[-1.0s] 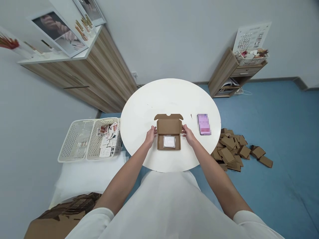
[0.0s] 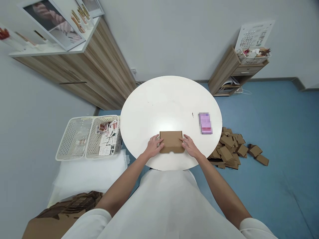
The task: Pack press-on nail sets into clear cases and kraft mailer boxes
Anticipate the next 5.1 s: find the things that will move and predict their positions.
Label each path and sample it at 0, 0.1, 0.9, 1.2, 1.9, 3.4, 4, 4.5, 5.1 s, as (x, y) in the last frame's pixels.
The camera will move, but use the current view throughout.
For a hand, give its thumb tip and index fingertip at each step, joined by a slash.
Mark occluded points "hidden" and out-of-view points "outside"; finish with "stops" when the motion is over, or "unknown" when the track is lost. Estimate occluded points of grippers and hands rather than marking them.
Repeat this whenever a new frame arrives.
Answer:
kraft mailer box: (171, 141) (171, 141) (171, 138) (171, 138) (171, 140) (235, 168) (234, 155) (241, 147) hidden
left hand: (163, 144)/(163, 139) (163, 145)/(163, 139) (162, 139)/(160, 132) (162, 139)/(160, 131) (159, 137)/(162, 134) (224, 166)/(223, 152) unknown
right hand: (182, 143)/(180, 138) (181, 145)/(180, 138) (185, 136)/(183, 132) (184, 134)/(181, 132) (184, 137)/(183, 135) (239, 179)/(240, 178) (235, 160)/(237, 161) (230, 162)/(234, 162) (218, 160)/(221, 156)

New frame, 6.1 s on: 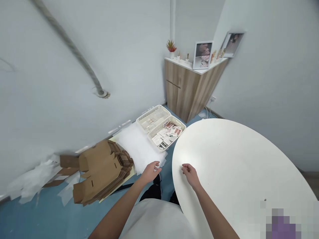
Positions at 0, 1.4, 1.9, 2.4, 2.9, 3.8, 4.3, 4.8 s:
white card of pink press-on nails: hidden (167, 133) (164, 135) (161, 137) (160, 137) stops
left hand: (161, 168)/(161, 163) (165, 137)/(167, 134) (162, 136)/(163, 134) (159, 138)/(160, 136) (157, 137)/(157, 136) (156, 138)/(156, 137) stops
right hand: (183, 167)/(182, 166) (166, 138)/(170, 133) (164, 137)/(169, 136) (165, 135)/(165, 136) (165, 133)/(166, 133) (164, 130)/(165, 131) (168, 128)/(169, 129) (167, 133)/(172, 132)

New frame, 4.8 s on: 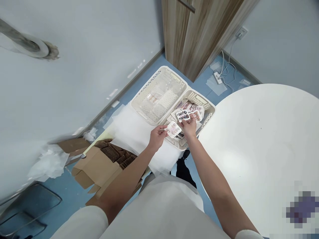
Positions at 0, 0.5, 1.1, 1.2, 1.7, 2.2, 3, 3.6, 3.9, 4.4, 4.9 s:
white card of pink press-on nails: (173, 129) (172, 133) (174, 140) (176, 142) (206, 165) (260, 205) (267, 214) (260, 213) (267, 211) (272, 207) (256, 196)
left hand: (167, 132)/(167, 128) (167, 130)/(167, 125) (169, 144)/(169, 130) (171, 146)/(170, 132) (197, 166)/(196, 149) (246, 205)/(248, 181) (250, 210)/(263, 195) (248, 204)/(247, 192) (252, 202)/(248, 193) (257, 205)/(261, 189) (242, 195)/(248, 180)
right hand: (183, 119)/(189, 115) (178, 127)/(176, 124) (182, 135)/(181, 130) (184, 137)/(183, 132) (206, 175)/(213, 151) (251, 206)/(263, 190) (255, 215)/(271, 202) (252, 216)/(267, 204) (260, 216)/(272, 202) (263, 211)/(272, 196) (248, 202)/(259, 188)

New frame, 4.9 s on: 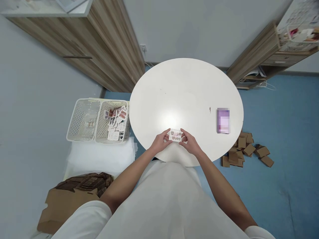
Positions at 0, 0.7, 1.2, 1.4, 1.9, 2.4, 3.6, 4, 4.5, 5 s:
white card of pink press-on nails: (175, 135) (166, 143) (167, 143) (165, 142) (148, 133) (143, 129) stops
left hand: (172, 142)/(171, 130) (162, 148)/(163, 137) (162, 151)/(161, 141) (162, 151)/(160, 140) (145, 141)/(144, 131) (139, 135)/(139, 127) (149, 146)/(147, 138) (152, 156)/(149, 149) (131, 169)/(130, 161) (113, 176)/(112, 169)
right hand: (180, 143)/(181, 130) (171, 149)/(171, 136) (170, 153)/(173, 141) (169, 152)/(172, 139) (150, 141)/(155, 130) (144, 135)/(150, 127) (162, 151)/(162, 143) (161, 156)/(159, 150) (136, 163)/(137, 156) (114, 171)/(116, 164)

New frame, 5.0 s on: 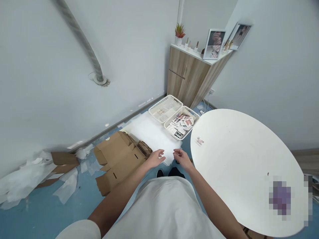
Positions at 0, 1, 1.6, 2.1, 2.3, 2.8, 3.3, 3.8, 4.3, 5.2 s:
clear hinged plastic case: hidden (163, 117) (163, 118) (164, 114) (162, 115) (157, 135) (161, 144) (162, 140) (165, 135) (172, 140)
left hand: (166, 158)/(165, 152) (159, 109)/(163, 116) (159, 112)/(164, 117) (161, 112)/(159, 114) (161, 116)/(156, 116) (155, 138)/(153, 135) (154, 142)/(155, 140) (159, 144)/(158, 144) (165, 143)/(159, 133) (172, 149)/(167, 132)
right hand: (174, 155)/(174, 151) (168, 117)/(166, 117) (168, 118)/(166, 117) (169, 114)/(166, 110) (166, 114)/(165, 110) (164, 133)/(165, 129) (166, 141)/(168, 138) (169, 134)/(169, 132) (169, 142)/(168, 133) (175, 149)/(176, 140)

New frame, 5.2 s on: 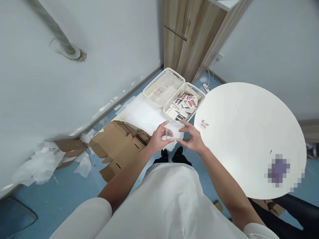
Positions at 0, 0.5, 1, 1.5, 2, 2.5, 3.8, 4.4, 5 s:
clear hinged plastic case: (174, 131) (188, 128) (194, 126) (194, 125) (177, 115) (167, 109) (232, 144) (230, 151) (228, 150)
left hand: (175, 142)/(168, 121) (188, 138)/(181, 119) (194, 137)/(184, 118) (195, 136)/(182, 119) (180, 124)/(168, 110) (170, 117)/(159, 103) (221, 154)/(225, 138) (222, 158)/(224, 146) (218, 157)/(221, 149)
right hand: (178, 141)/(179, 131) (193, 138)/(193, 128) (200, 135)/(199, 126) (202, 133)/(199, 124) (183, 121)/(181, 111) (173, 115)/(172, 106) (243, 147)/(238, 145) (236, 155)/(233, 151) (230, 162)/(230, 156)

